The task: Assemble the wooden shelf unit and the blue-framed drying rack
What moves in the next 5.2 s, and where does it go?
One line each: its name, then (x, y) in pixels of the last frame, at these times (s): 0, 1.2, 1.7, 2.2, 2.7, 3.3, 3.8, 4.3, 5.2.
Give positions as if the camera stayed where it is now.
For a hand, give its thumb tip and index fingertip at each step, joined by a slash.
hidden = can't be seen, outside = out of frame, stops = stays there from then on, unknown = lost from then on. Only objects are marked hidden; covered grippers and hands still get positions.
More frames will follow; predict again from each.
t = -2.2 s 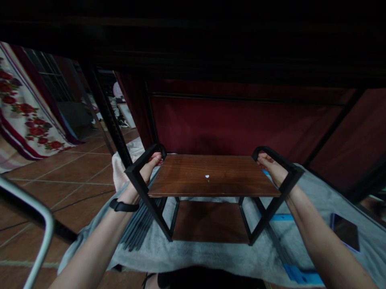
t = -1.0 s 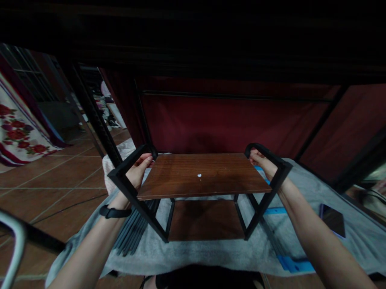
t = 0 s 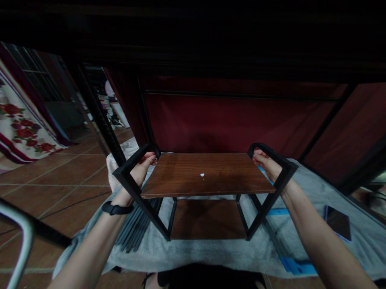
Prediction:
small black screw: hidden (140, 185) (132, 200) (134, 201) (134, 202) (135, 202) (134, 201) (135, 200) (136, 199)
left hand: (157, 155)/(154, 156) (145, 175)/(144, 174) (135, 192)/(130, 188) (135, 196)/(129, 191) (134, 197)/(130, 192) (134, 196)/(129, 193) (132, 196)/(129, 190) (136, 196)/(130, 190) (135, 195)/(132, 190)
right hand: (252, 155)/(255, 154) (267, 170)/(266, 170) (284, 190)/(278, 187) (282, 188)/(279, 188) (282, 189)/(280, 187) (282, 189)/(282, 187) stops

